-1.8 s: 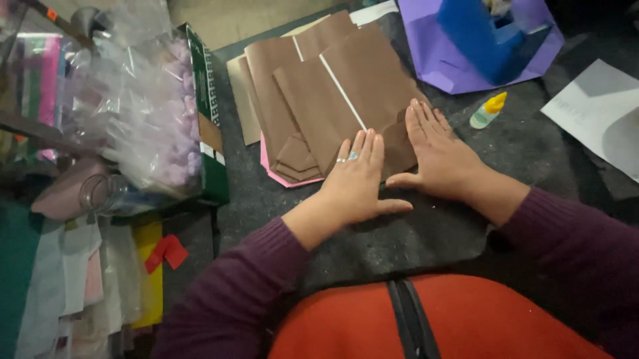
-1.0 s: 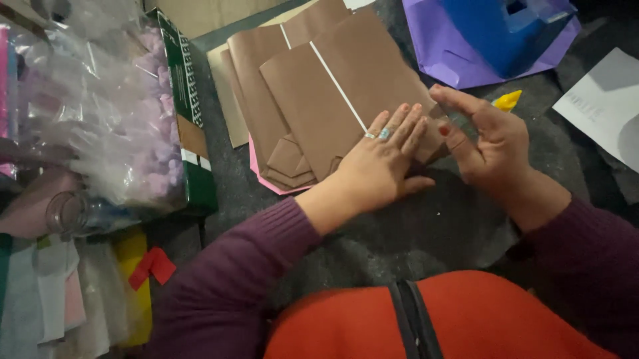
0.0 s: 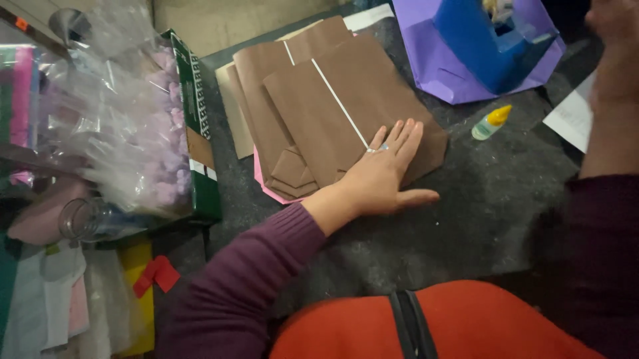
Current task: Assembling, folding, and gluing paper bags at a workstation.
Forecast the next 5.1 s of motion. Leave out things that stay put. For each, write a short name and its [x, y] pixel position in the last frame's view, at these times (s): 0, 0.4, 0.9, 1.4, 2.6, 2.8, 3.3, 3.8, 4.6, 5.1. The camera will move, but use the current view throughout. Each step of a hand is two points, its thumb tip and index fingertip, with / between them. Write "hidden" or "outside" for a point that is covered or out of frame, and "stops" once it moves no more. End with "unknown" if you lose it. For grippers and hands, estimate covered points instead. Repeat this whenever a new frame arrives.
brown paper bag with white seam: [355, 112] [355, 121] [358, 122] [332, 97] [444, 66] stops
blue tape dispenser: [493, 42] [493, 42] [488, 34] [509, 26] outside [527, 21] [494, 44] [480, 44] stops
brown paper bag with white seam: [282, 57] [282, 57] [282, 57] [282, 57] [282, 57] [282, 57] [282, 57] [317, 124] [329, 118] [328, 123]
small glue bottle with yellow nozzle: [490, 124] [490, 124] [490, 124] [490, 124] [490, 124] [490, 124] [490, 124] [490, 124] [495, 117] [434, 74]
left hand: [432, 202]/[414, 128] [295, 117]/[265, 92] [300, 119]/[290, 111] [270, 100]/[267, 79] [393, 3]/outside [377, 24]/[371, 22] [328, 170]/[318, 151] [361, 221]/[362, 213] [339, 180]/[338, 154] [324, 158]/[316, 148]

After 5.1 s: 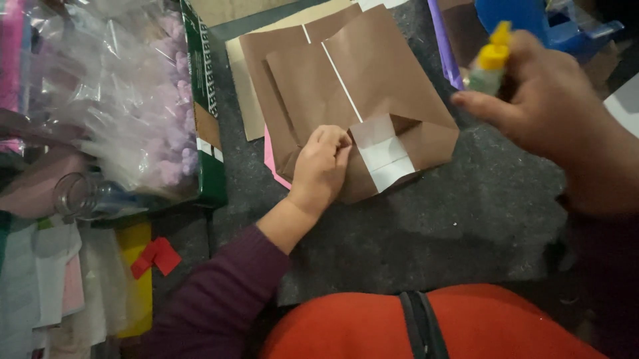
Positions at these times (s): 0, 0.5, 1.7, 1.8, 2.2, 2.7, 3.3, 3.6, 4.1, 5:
brown paper bag with white seam: [359, 108] [345, 99] stops
small glue bottle with yellow nozzle: [489, 64] [390, 97] [365, 120] [366, 121] [367, 120] [375, 111] [372, 119] [370, 119] [370, 120] [376, 117]
left hand: [347, 146]/[341, 134] [353, 156]/[341, 135] [352, 157]/[338, 135] [352, 157]/[335, 127] [353, 159]/[329, 113] [353, 159]/[333, 115] [356, 161]/[318, 104] stops
right hand: [463, 110]/[491, 74] [391, 113]/[397, 81] [357, 135]/[363, 112] [356, 134]/[363, 112] [358, 131]/[366, 116] [371, 119]/[372, 103] [368, 131]/[369, 110] [364, 127]/[366, 110] [365, 130]/[365, 111] [373, 130]/[373, 107]

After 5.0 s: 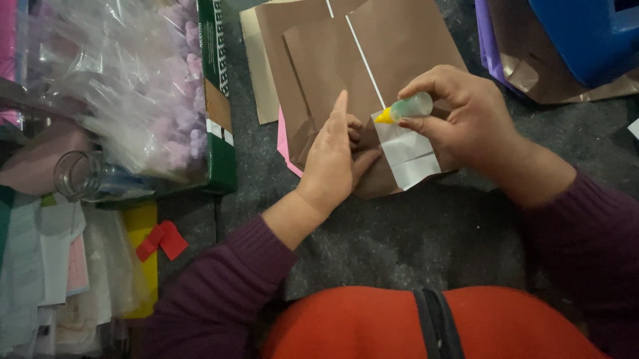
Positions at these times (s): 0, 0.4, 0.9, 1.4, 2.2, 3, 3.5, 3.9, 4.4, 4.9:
small glue bottle with yellow nozzle: [405, 109] [400, 114] [402, 112] [396, 118] [396, 118] [424, 99] [426, 97] [407, 106] [419, 101] [450, 84]
right hand: [402, 124]/[403, 98] [396, 123]/[399, 104] [396, 121]/[403, 104] [390, 126]/[392, 112] [392, 125]/[394, 110] [416, 107]/[424, 93] [418, 101]/[425, 88] [398, 112]/[406, 97] [410, 107]/[416, 93] [440, 87]/[455, 75]

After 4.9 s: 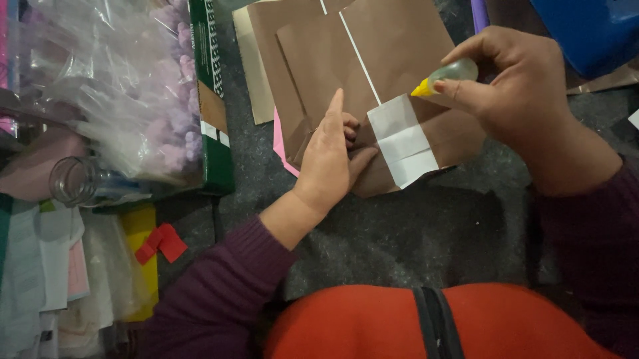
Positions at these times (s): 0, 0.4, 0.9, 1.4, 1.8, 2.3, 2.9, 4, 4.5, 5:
small glue bottle with yellow nozzle: [446, 78] [439, 84] [444, 85] [437, 81] [441, 84] [448, 76] [460, 88] [450, 106] stops
left hand: [375, 152]/[339, 91] [374, 153]/[340, 90] [375, 153]/[340, 91] [375, 153]/[341, 91] [375, 153]/[341, 91] [375, 154]/[340, 91] [374, 154]/[341, 94] [367, 156]/[360, 143] [369, 170]/[360, 138] [379, 188]/[358, 134]
right hand: [436, 81]/[451, 69] [430, 85]/[439, 72] [431, 87]/[442, 75] [427, 83]/[436, 71] [429, 86]/[439, 74] [440, 75]/[450, 60] [456, 94]/[461, 76] [444, 106]/[452, 93] [444, 105]/[449, 94] [443, 101]/[447, 89]

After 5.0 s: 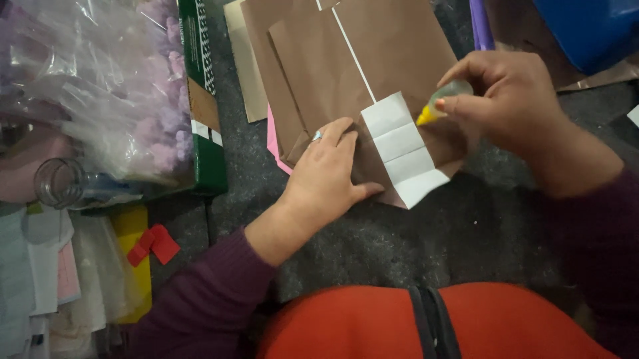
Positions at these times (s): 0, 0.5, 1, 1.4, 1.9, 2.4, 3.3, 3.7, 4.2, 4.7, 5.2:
small glue bottle with yellow nozzle: [445, 102] [447, 120] [449, 118] [452, 125] [462, 146] [463, 162] [466, 164] [471, 146] [456, 101] [382, 112] [381, 108]
left hand: [376, 190]/[354, 135] [380, 196]/[354, 136] [381, 197]/[355, 136] [380, 197]/[355, 136] [382, 197]/[358, 135] [382, 198]/[357, 136] [383, 198]/[357, 136] [374, 200]/[355, 135] [364, 201]/[354, 146] [362, 199]/[347, 161] [362, 200]/[346, 163]
right hand: [441, 100]/[445, 88] [442, 120]/[445, 107] [441, 123]/[444, 109] [445, 130]/[448, 117] [456, 150]/[459, 138] [458, 160]/[459, 150] [457, 169]/[459, 155] [469, 146]/[469, 137] [462, 112]/[455, 85] [376, 130]/[383, 101] [372, 124]/[383, 99]

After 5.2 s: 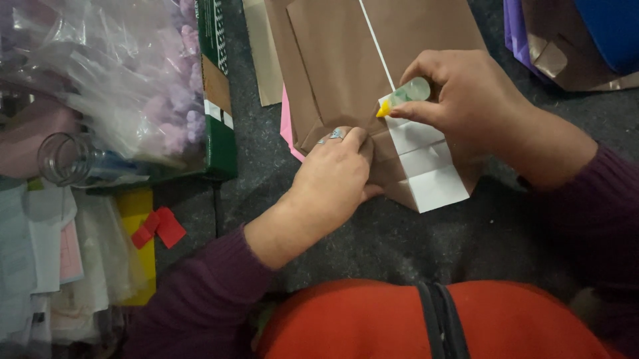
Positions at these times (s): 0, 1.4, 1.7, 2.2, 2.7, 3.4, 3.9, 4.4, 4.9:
right hand: [393, 113]/[406, 87] [395, 113]/[410, 93] [394, 109]/[410, 90] [402, 116]/[403, 88] [396, 112]/[398, 87] [394, 111]/[399, 90] [396, 119]/[398, 93] [393, 116]/[397, 95] [410, 118]/[401, 96]

